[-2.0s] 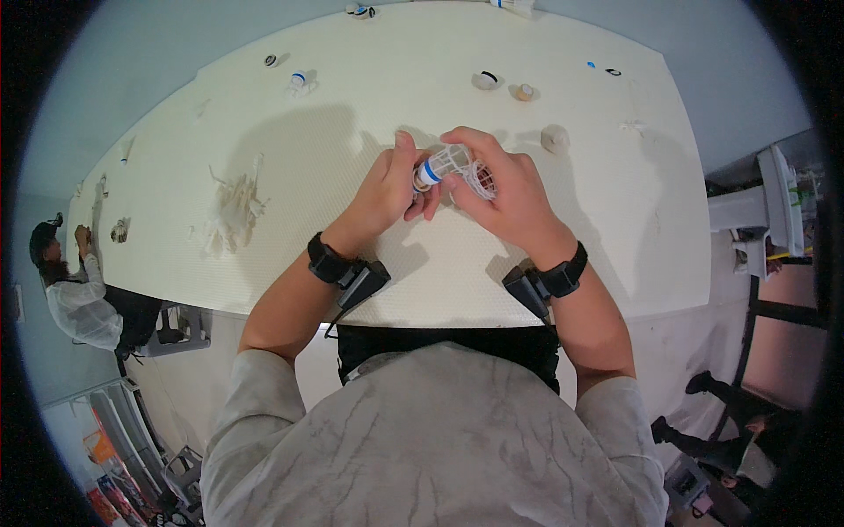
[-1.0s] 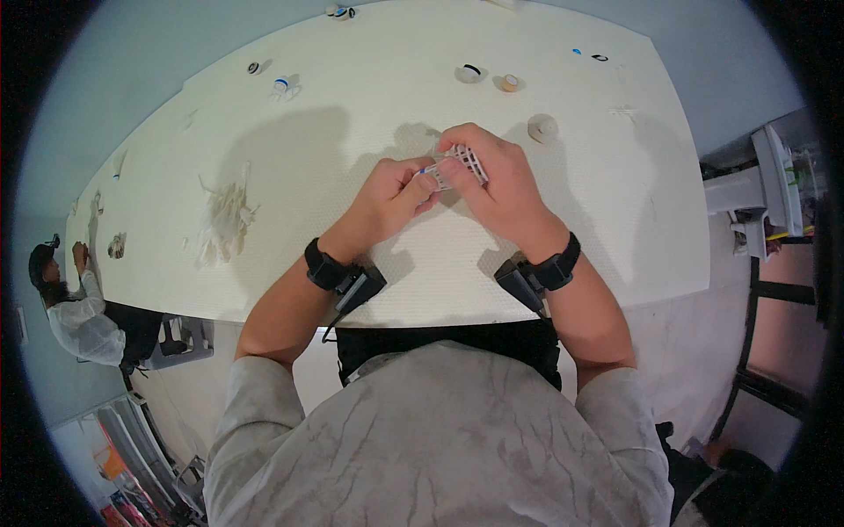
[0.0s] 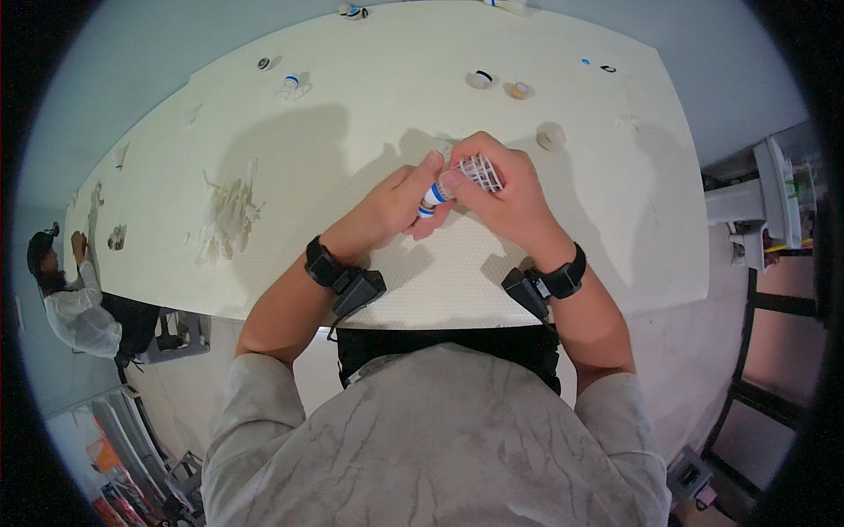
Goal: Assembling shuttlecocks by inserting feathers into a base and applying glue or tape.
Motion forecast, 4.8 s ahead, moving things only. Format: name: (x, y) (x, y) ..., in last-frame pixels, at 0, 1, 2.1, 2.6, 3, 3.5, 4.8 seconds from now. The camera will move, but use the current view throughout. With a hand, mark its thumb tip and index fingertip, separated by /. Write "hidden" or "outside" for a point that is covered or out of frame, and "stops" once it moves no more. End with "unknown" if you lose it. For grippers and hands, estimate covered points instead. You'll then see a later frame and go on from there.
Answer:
stack of blue-banded white cork bases: (431, 200) (376, 158) hidden (256, 94) (322, 109) (381, 144) (406, 190)
stack of white plastic shuttlecock skirts: (480, 173) (439, 213) (429, 213) (428, 208) (450, 175) (474, 163) (501, 160)
featherless shuttlecock with blue band: (290, 86) (290, 86) (290, 86) (290, 86) (363, 120) (456, 151) (442, 177)
left hand: (431, 143)/(435, 205) (367, 103)/(391, 141) (253, 74)/(265, 94) (279, 79)/(266, 87) (353, 105)/(336, 121) (421, 142)/(400, 168) (438, 193)/(421, 191)
right hand: (447, 173)/(456, 168) (411, 225)/(404, 203) (413, 223)/(412, 203) (413, 216)/(412, 194) (426, 177)/(425, 139) (441, 168)/(443, 139) (465, 158)/(469, 138)

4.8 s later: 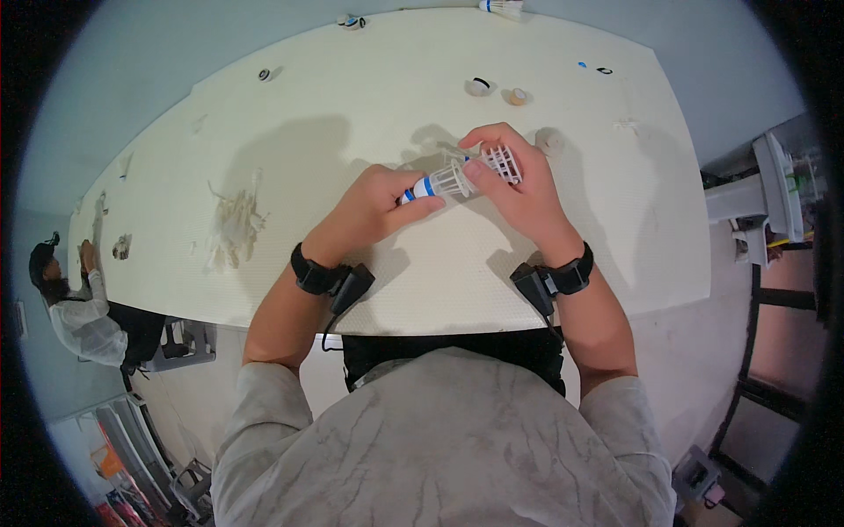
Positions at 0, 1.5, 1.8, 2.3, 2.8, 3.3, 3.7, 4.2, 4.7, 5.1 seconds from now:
stack of blue-banded white cork bases: (407, 198) (411, 192) (394, 172) (382, 159) (375, 157) (376, 153) (380, 157) (393, 162) (389, 164) (384, 166)
stack of white plastic shuttlecock skirts: (500, 165) (539, 133) (514, 143) (509, 143) (505, 145) (502, 146) (512, 144) (510, 162) stops
left hand: (439, 200)/(423, 198) (429, 175)/(429, 196) (389, 126)/(411, 160) (372, 117)/(397, 145) (360, 110)/(388, 139) (360, 106)/(392, 133) (373, 112)/(399, 145) (384, 114)/(410, 144) stops
right hand: (464, 165)/(468, 145) (525, 114)/(522, 117) (499, 122)/(498, 128) (494, 122)/(494, 128) unknown

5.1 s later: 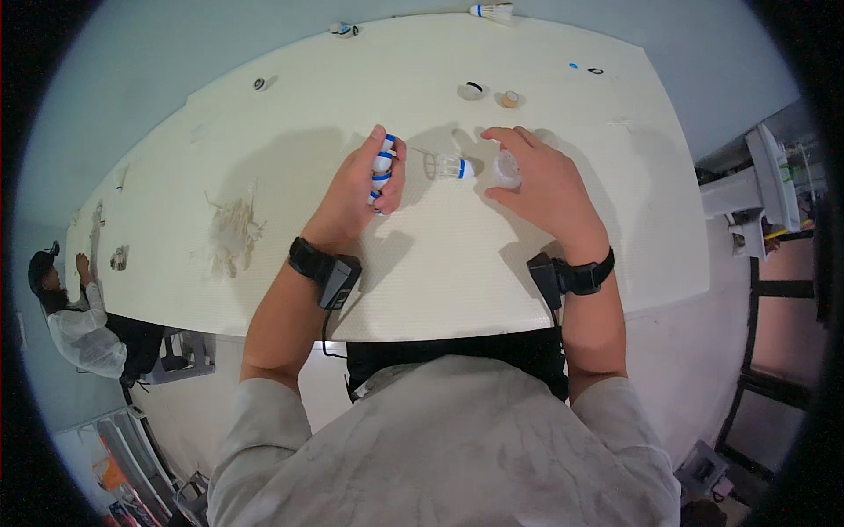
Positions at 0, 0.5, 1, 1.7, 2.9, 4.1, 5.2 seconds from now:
stack of blue-banded white cork bases: (381, 171) (396, 183) (429, 231) (420, 217) (423, 212) (421, 211) (394, 179)
left hand: (378, 122)/(403, 152) (386, 133)/(418, 172) (430, 198)/(455, 228) (402, 158)/(449, 207) (396, 135)/(451, 190) (413, 146)/(448, 195) (354, 127)/(409, 153)
right hand: (496, 189)/(491, 135) (506, 162)/(518, 126) (444, 229)/(440, 201) (442, 213)/(439, 183) (443, 206)/(444, 179) (442, 193)/(437, 165) (413, 219)/(424, 206)

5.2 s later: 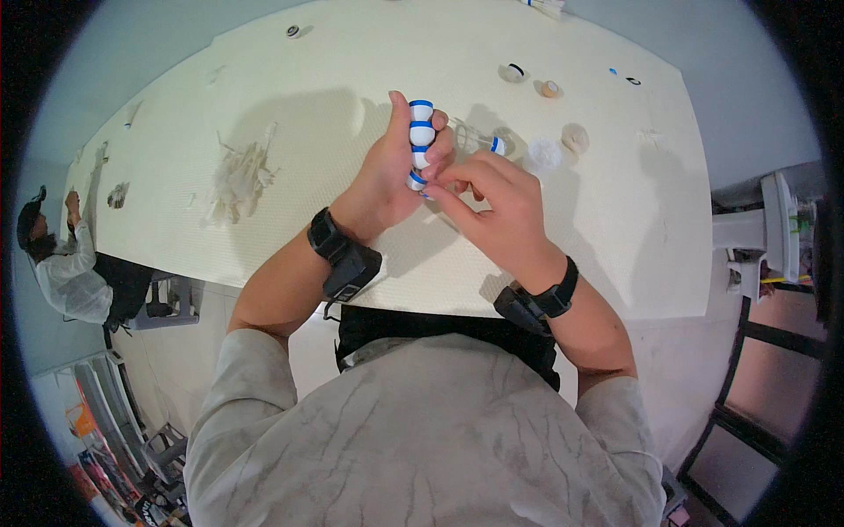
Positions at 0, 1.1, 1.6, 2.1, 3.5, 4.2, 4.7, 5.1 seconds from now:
stack of blue-banded white cork bases: (421, 146) (404, 135) (405, 140) (406, 139) (404, 140) (404, 141) (411, 139) (411, 140)
left hand: (388, 88)/(439, 123) (368, 76)/(419, 108) (359, 81)/(415, 111) (367, 81)/(417, 113) (363, 81)/(416, 111) (365, 80)/(419, 112) (371, 78)/(428, 105) (378, 80)/(429, 109)
right hand: (434, 189)/(449, 177) (423, 188)/(444, 163) (414, 195)/(437, 171) (423, 215)/(410, 189) (419, 195)/(441, 189) (417, 198)/(437, 196) stops

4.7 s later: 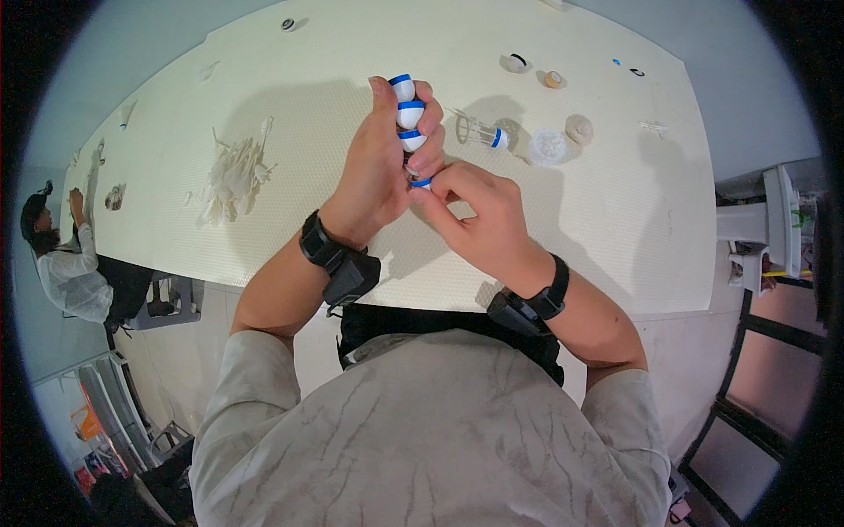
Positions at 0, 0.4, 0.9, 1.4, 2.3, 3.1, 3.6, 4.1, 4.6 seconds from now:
stack of blue-banded white cork bases: (411, 132) (412, 133) (408, 133) (385, 96) (389, 75) (442, 153) (443, 152) (450, 160) (451, 178)
left hand: (369, 69)/(429, 96) (376, 71)/(429, 101) (372, 72)/(424, 103) (367, 55)/(400, 79) (407, 67)/(412, 85) (472, 164)/(472, 163) (476, 163)/(475, 156) (471, 157)/(483, 150) (477, 162)/(495, 150)
right hand: (420, 191)/(437, 189) (419, 192)/(434, 191) (414, 192)/(434, 191) (422, 179)/(429, 175) (493, 135)/(473, 102) (494, 146)/(516, 85) (490, 147)/(512, 89) (490, 150)/(506, 95) (490, 161)/(499, 106)

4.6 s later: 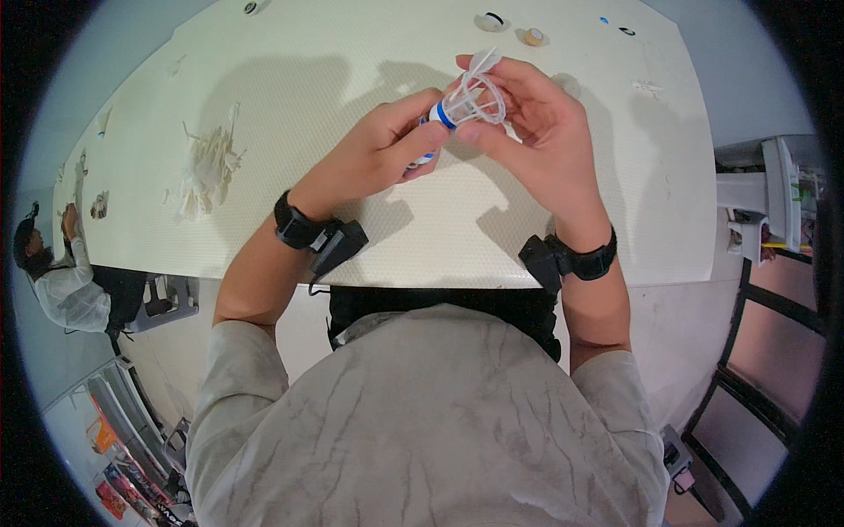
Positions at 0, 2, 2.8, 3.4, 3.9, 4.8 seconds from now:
stack of blue-banded white cork bases: (422, 148) (437, 127) (435, 129) (435, 130) (396, 120) outside
blue-banded shuttlecock with a protruding quill: (466, 104) (577, 70) (544, 97) (538, 101) hidden hidden
left hand: (448, 129)/(470, 115) (451, 126)/(453, 136) (447, 109)/(454, 128) (446, 113)/(455, 132) (386, 62)/(436, 94) outside
right hand: (461, 126)/(468, 66) (560, 74)/(575, 34) (534, 114)/(529, 67) (536, 115)/(540, 77) (528, 98)/(546, 42) (586, 60)/(598, 45)

